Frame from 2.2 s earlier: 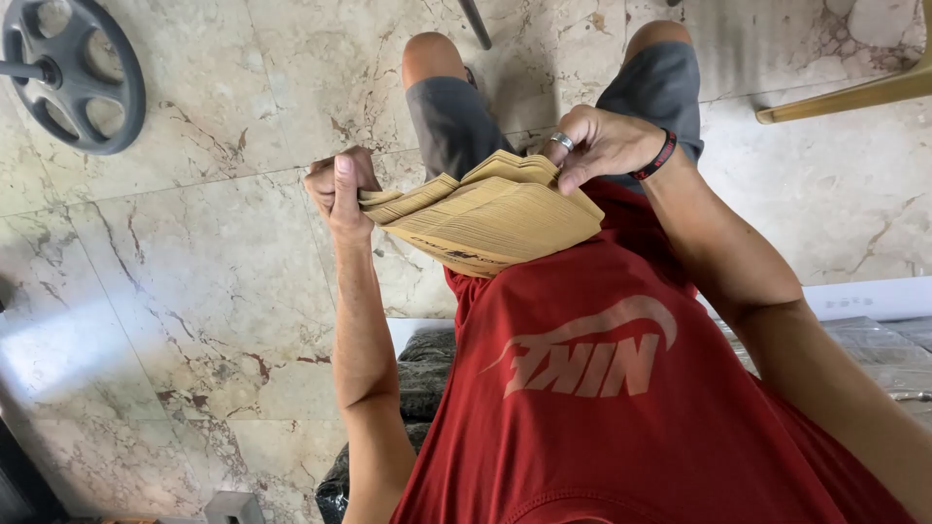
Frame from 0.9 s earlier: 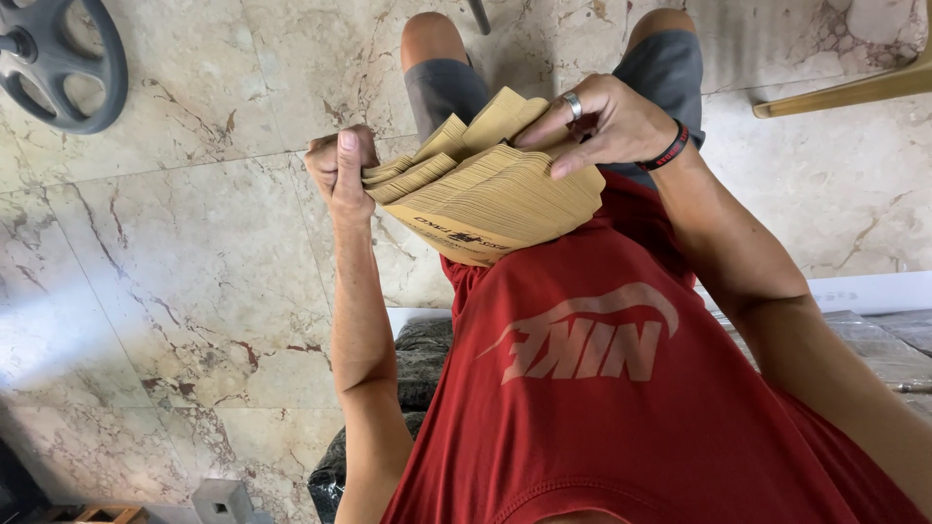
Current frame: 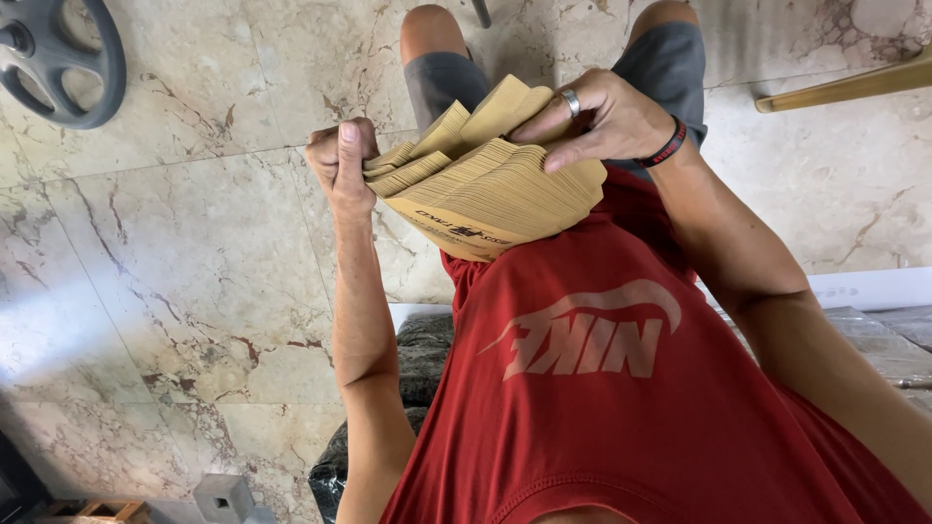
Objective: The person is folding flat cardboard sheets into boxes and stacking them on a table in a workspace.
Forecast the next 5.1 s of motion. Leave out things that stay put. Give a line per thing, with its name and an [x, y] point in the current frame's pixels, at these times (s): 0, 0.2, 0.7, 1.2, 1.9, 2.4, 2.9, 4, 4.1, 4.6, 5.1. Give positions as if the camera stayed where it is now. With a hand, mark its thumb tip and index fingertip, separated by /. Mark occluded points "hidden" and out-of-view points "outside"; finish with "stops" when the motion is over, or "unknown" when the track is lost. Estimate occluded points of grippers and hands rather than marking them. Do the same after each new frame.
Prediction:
right hand: [548, 173]/[519, 134] [550, 169]/[520, 134] [546, 184]/[516, 140] [530, 149]/[509, 113] [541, 177]/[515, 132] [516, 140]/[507, 95] [536, 183]/[501, 127] [533, 192]/[495, 132] [529, 186]/[497, 133] [531, 179]/[500, 131] [531, 134]/[482, 139]

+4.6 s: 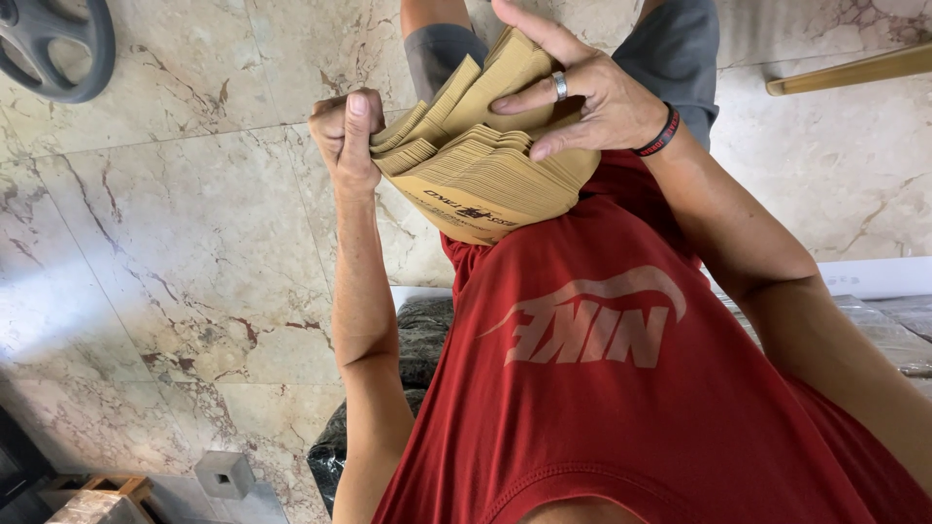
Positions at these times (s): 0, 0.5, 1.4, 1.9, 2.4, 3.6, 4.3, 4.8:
right hand: [534, 159]/[503, 108] [535, 112]/[484, 116] [522, 161]/[495, 114] [523, 148]/[502, 100] [521, 112]/[482, 122] [520, 149]/[483, 131] [493, 139]/[482, 110] [501, 182]/[475, 135]

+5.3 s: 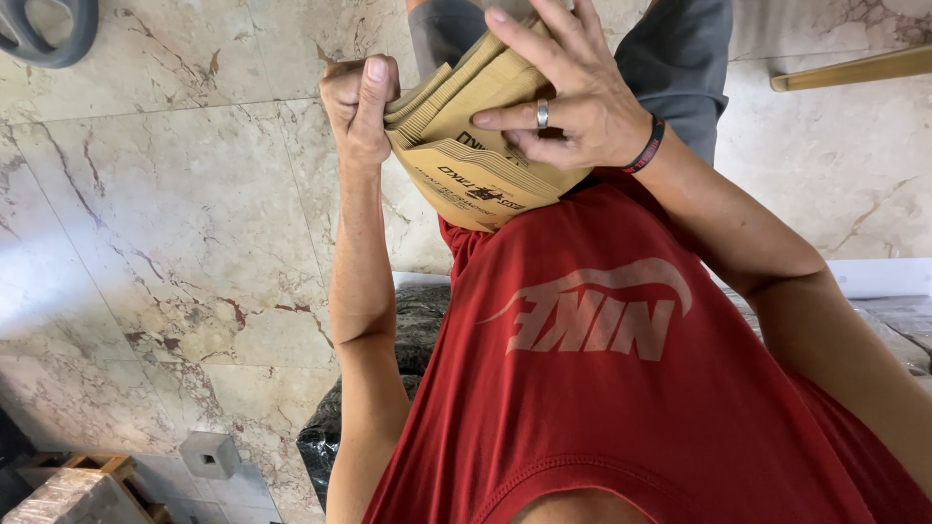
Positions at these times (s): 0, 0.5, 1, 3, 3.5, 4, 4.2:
stack of flat printed cardboard box blanks: [484, 137] [486, 137] [479, 138] [496, 118] [473, 136] [470, 142] [462, 144]
single flat cardboard box blank: hidden hidden hidden hidden outside [476, 128] hidden
left hand: [378, 62]/[372, 116] [381, 63]/[375, 117] [380, 65]/[378, 119] outside outside [446, 53]/[462, 20] [439, 76]/[451, 46]
right hand: [501, 119]/[474, 122] [504, 169]/[480, 118] [491, 124]/[471, 118] unknown

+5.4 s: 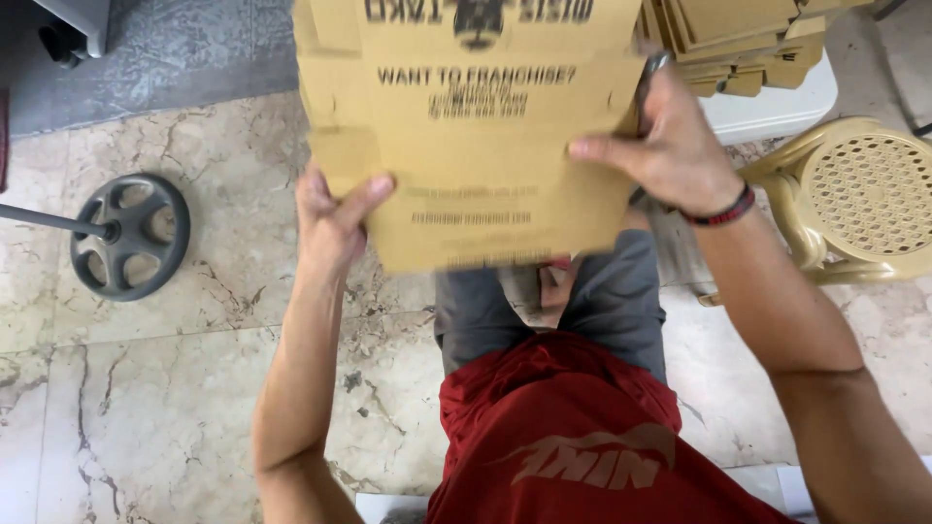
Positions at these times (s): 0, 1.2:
stack of flat printed cardboard box blanks: [478, 124] [496, 64]
left hand: [386, 183]/[368, 136] [422, 138]/[371, 101]
right hand: [573, 155]/[581, 60] [579, 82]/[603, 38]

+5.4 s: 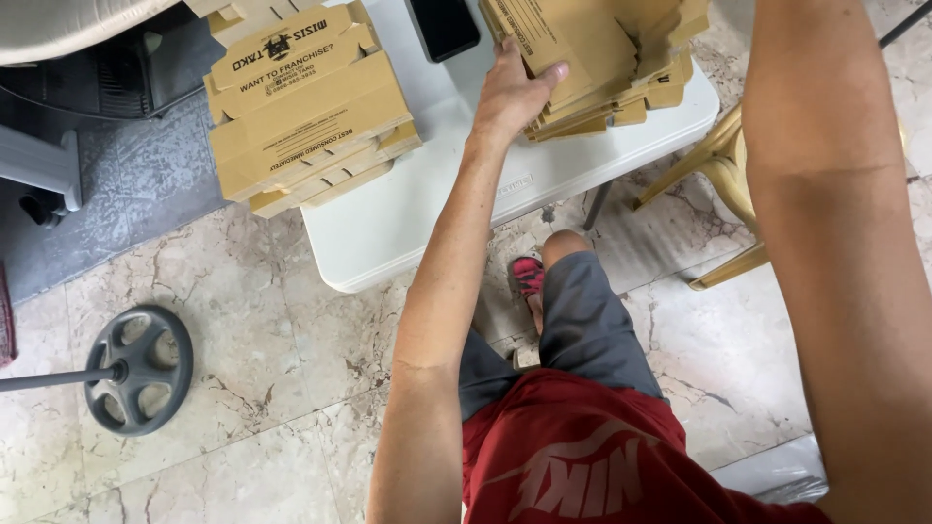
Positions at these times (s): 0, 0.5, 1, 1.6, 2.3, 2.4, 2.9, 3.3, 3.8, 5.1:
stack of flat printed cardboard box blanks: [590, 44] [495, 101] [394, 162] [398, 162] [417, 297] [436, 316] [466, 379] [469, 393] [477, 401] [467, 412]
left hand: [564, 64]/[505, 36] [422, 66]/[324, 30] [342, 208]/[324, 209] [362, 224]/[332, 205] [403, 320]/[394, 323] [414, 338]/[402, 339] [427, 377]/[428, 358] [389, 383]/[346, 372] [399, 337]/[424, 356] [350, 386]/[371, 418]

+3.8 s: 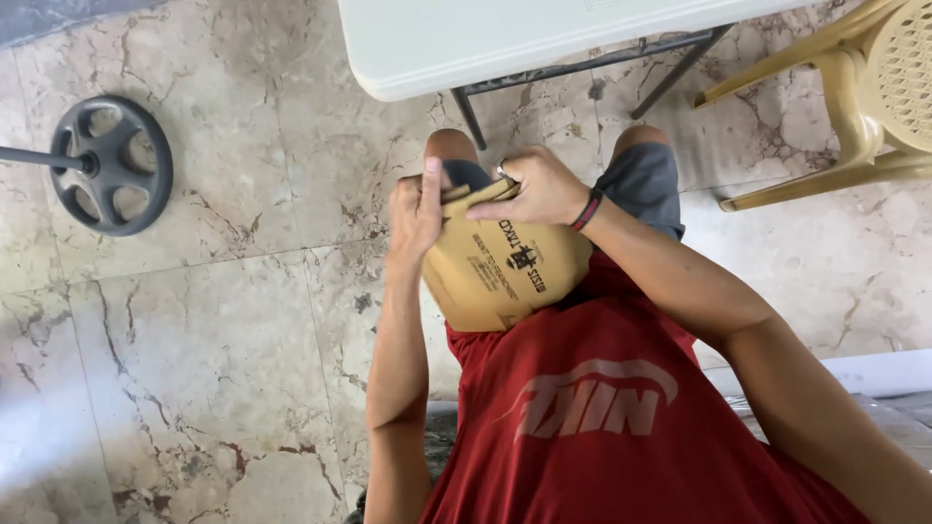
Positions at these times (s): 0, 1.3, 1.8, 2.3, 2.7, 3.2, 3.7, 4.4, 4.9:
left hand: [431, 168]/[451, 201] [367, 210]/[383, 252] [373, 211]/[387, 252] [374, 214]/[385, 253] [375, 214]/[390, 254] stops
right hand: [470, 217]/[512, 197] [548, 246]/[519, 233] [542, 259]/[515, 229] [531, 232]/[509, 203] [538, 262]/[512, 232] [529, 250]/[504, 211] [536, 270]/[509, 236] [523, 242]/[506, 217] [527, 269]/[505, 231]

